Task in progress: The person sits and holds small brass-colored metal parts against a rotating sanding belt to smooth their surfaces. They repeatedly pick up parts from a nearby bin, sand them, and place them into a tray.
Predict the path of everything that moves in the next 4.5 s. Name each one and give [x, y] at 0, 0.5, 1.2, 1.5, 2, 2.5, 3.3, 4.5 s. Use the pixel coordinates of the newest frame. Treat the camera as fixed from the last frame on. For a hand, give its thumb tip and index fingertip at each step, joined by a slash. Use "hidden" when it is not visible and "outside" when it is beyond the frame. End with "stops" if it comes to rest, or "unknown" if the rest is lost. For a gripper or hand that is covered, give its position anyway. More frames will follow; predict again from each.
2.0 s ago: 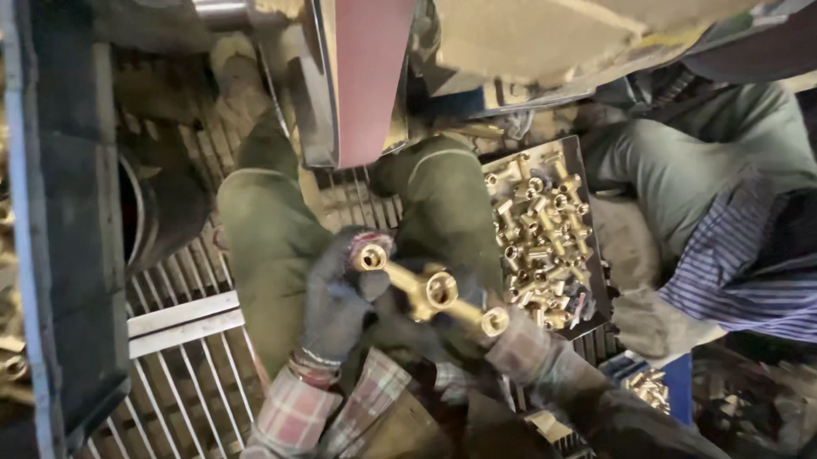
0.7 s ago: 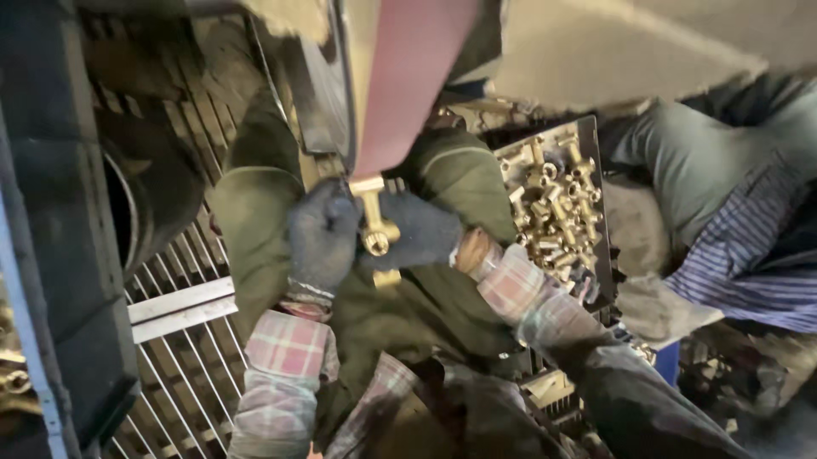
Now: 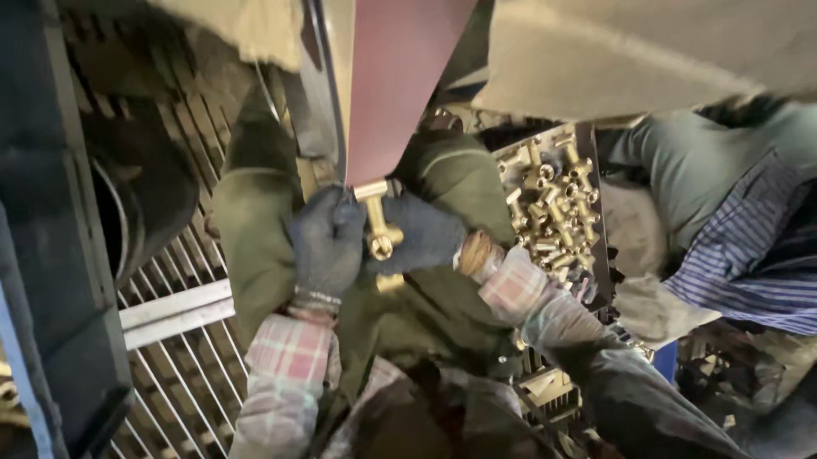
brass cross-shaped pipe fitting: [380, 240] [425, 287] [464, 268] [430, 193] [424, 153] [435, 241] [419, 131] [376, 230]
small plaid cloth rag: hidden [361, 218] [367, 304] [365, 257] [370, 209] [366, 285] [368, 201] hidden
left hand: [350, 205]/[350, 208] [366, 250]/[373, 228] [359, 320]/[368, 312] [349, 233]/[357, 243] [347, 177]/[377, 186] [352, 252]/[367, 252] [344, 171]/[374, 181] [354, 197]/[364, 196]
right hand: [373, 274]/[354, 229] [436, 318]/[394, 295] [456, 310]/[427, 243] [417, 217]/[415, 190] [389, 166]/[398, 154] [439, 225]/[422, 199] [410, 138]/[402, 144] [363, 253]/[363, 206]

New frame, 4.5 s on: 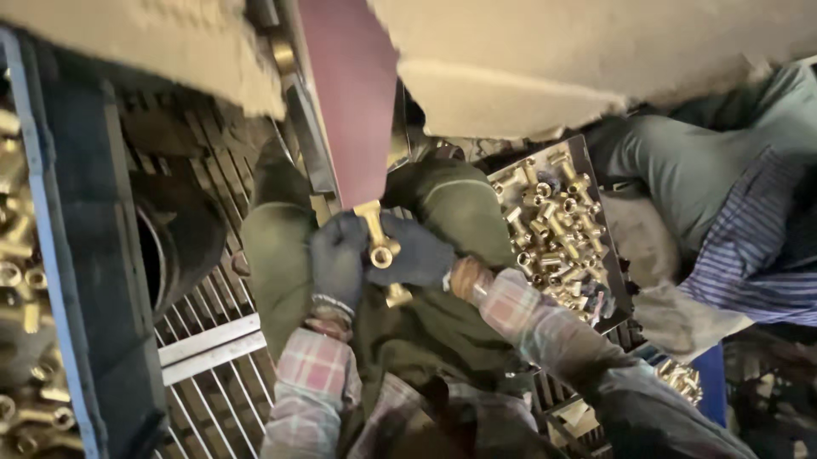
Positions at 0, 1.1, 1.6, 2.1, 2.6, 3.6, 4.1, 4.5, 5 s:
brass cross-shaped pipe fitting: [382, 252] [376, 254] [382, 260] [388, 265] [385, 255] [382, 260] [382, 265] [379, 232] [387, 224]
left hand: [359, 224]/[369, 222] [353, 223]/[362, 227] [357, 229]/[363, 239] [361, 237]/[364, 243] [361, 221]/[365, 231] [368, 229]/[375, 226] [354, 236]/[361, 245] [354, 220]/[363, 219] [350, 214]/[367, 228]
right hand: [370, 275]/[369, 232] [364, 274]/[348, 225] [372, 287]/[354, 240] [380, 296]/[364, 243] [376, 282]/[358, 236] [363, 288]/[355, 250] [369, 296]/[349, 242] [363, 265]/[366, 255] [364, 248]/[358, 239]

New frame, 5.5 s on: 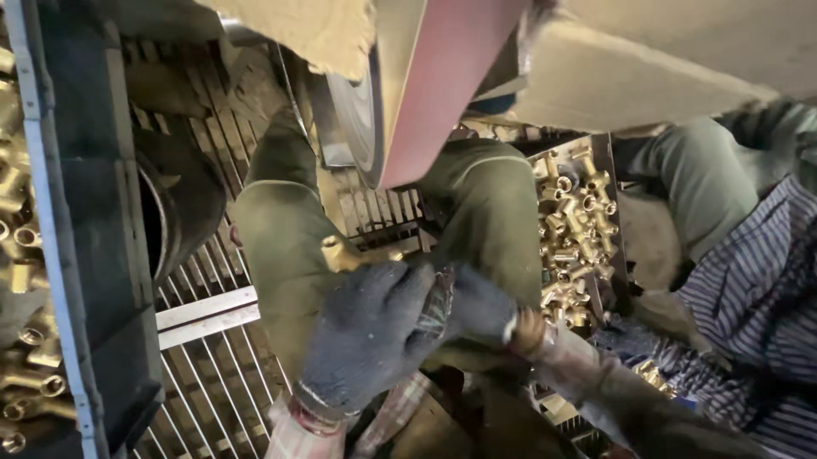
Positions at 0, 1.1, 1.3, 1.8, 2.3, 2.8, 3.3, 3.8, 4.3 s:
brass cross-shaped pipe fitting: [370, 259] [436, 174] [457, 224] [511, 300] [462, 208] [448, 166] [496, 261] [565, 212] [566, 197]
small plaid cloth rag: [437, 301] [389, 229] [381, 232] [440, 326] [395, 245] [384, 221] [409, 257] outside hidden
left hand: [434, 326]/[420, 267] [377, 198]/[388, 202] [382, 252]/[380, 219] [429, 339]/[443, 294] [382, 238]/[401, 220] [354, 187]/[390, 191] [396, 272]/[415, 264] outside [59, 204]/[18, 213]
right hand: [417, 312]/[402, 275] [435, 190]/[433, 165] [456, 232]/[444, 195] [538, 292]/[501, 281] [450, 215]/[440, 195] [425, 155]/[413, 161] [475, 238]/[471, 221] [564, 225]/[581, 197] [553, 235]/[589, 205]

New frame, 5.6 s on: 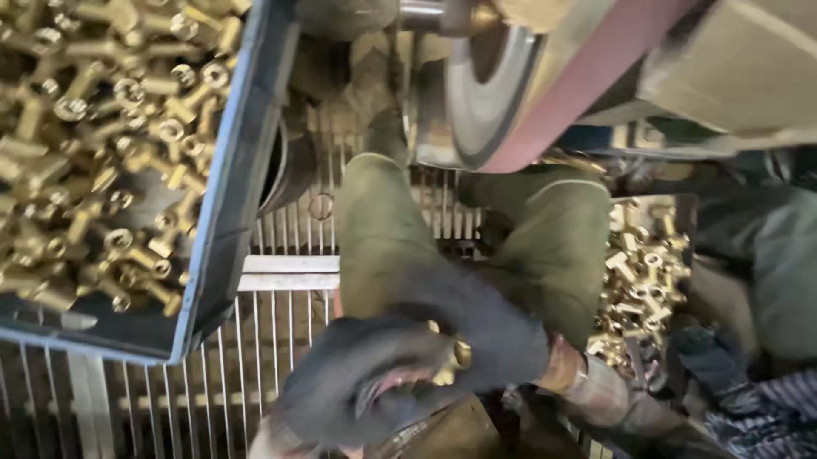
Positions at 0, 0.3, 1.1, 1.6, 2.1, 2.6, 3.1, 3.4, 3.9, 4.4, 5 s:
brass cross-shaped pipe fitting: [449, 357] [470, 316] [469, 230] [472, 237] [471, 208] [478, 224] [476, 233] [479, 209] [490, 294] [472, 234] [470, 239]
small plaid cloth rag: [393, 382] [371, 219] hidden hidden hidden hidden hidden hidden [482, 237] hidden hidden
left hand: [422, 388]/[432, 333] [366, 227]/[344, 197] [460, 195]/[463, 199] [456, 196]/[465, 198] [458, 199]/[459, 199] [464, 194]/[471, 197] [458, 198]/[464, 201] [459, 198]/[459, 204] [494, 264]/[490, 234] [460, 202]/[458, 216] [455, 205]/[458, 207]
right hand: [424, 376]/[409, 278] [464, 353]/[454, 300] [453, 251]/[454, 207] [456, 251]/[453, 207] [452, 226]/[445, 208] [460, 240]/[459, 198] [463, 258]/[462, 214] [469, 234]/[461, 207] [467, 320]/[470, 266] [453, 249]/[457, 225] [455, 256]/[450, 218]

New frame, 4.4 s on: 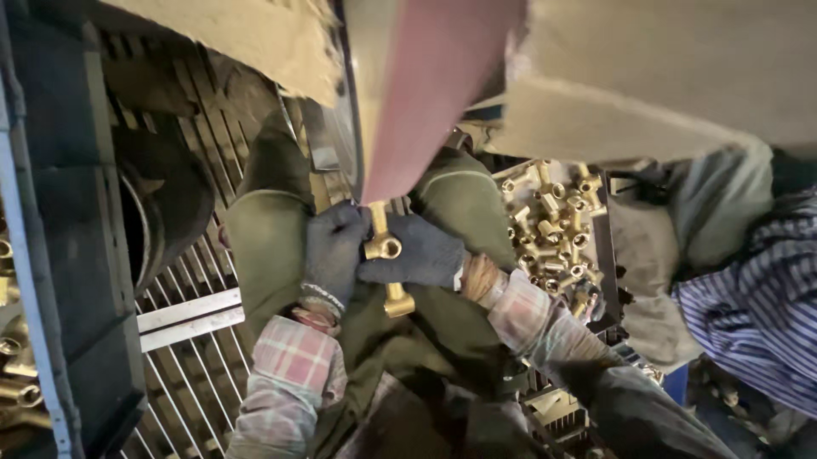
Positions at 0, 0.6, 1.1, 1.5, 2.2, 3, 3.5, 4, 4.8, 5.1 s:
brass cross-shaped pipe fitting: [386, 247] [383, 258] [379, 252] [384, 217] [458, 267] [444, 168] [462, 244] [444, 239] [444, 214] [436, 281]
small plaid cloth rag: hidden hidden hidden hidden [365, 298] [380, 231] [381, 251] [386, 295] [382, 255] [362, 259]
left hand: [365, 215]/[368, 229] [358, 224]/[362, 225] [363, 220]/[362, 228] [360, 203]/[371, 210] [377, 337]/[384, 275] [351, 199]/[380, 210] [358, 270]/[376, 240] [388, 292]/[394, 275] [360, 237]/[387, 233] [354, 285]/[367, 250]
right hand: [366, 275]/[367, 242] [369, 285]/[355, 242] [369, 283]/[367, 242] [373, 259]/[372, 248] [441, 301]/[421, 259] [416, 196]/[428, 159] [480, 242]/[449, 228] [450, 245]/[429, 224] [438, 230]/[436, 185] [408, 311]/[409, 260]

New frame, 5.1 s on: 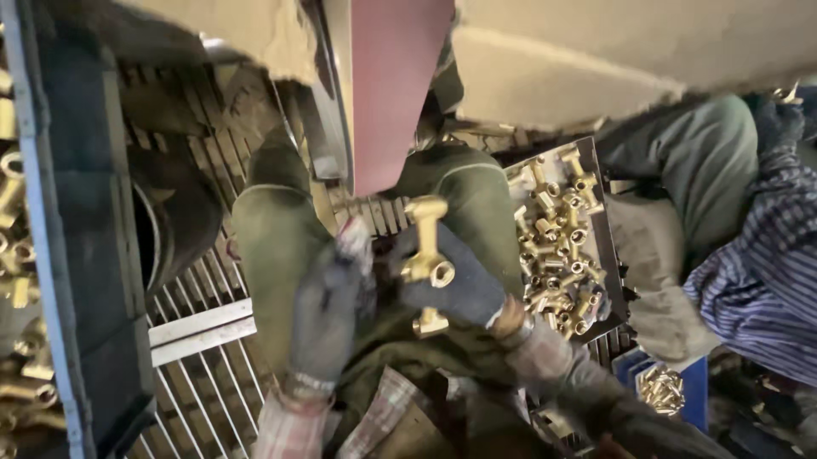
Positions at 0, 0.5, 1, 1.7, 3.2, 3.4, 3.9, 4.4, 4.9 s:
brass cross-shaped pipe fitting: [429, 265] [384, 244] [386, 235] [377, 228] [389, 261] [377, 247] [382, 238] [379, 215] [388, 247]
small plaid cloth rag: [356, 246] hidden hidden hidden [352, 211] hidden hidden hidden hidden
left hand: [348, 271]/[361, 237] [365, 206]/[368, 212] [363, 204]/[369, 214] [355, 206]/[358, 209] [361, 233]/[365, 209] [350, 212]/[361, 212] [355, 204]/[362, 212] [357, 201]/[364, 201] [360, 210]/[367, 220]
right hand: [402, 295]/[402, 247] [370, 265]/[357, 213] [366, 258]/[359, 223] [358, 253]/[346, 217] [374, 296]/[368, 238] [360, 280]/[349, 228] [362, 263]/[347, 220] [363, 234]/[348, 203] [376, 273]/[360, 218]

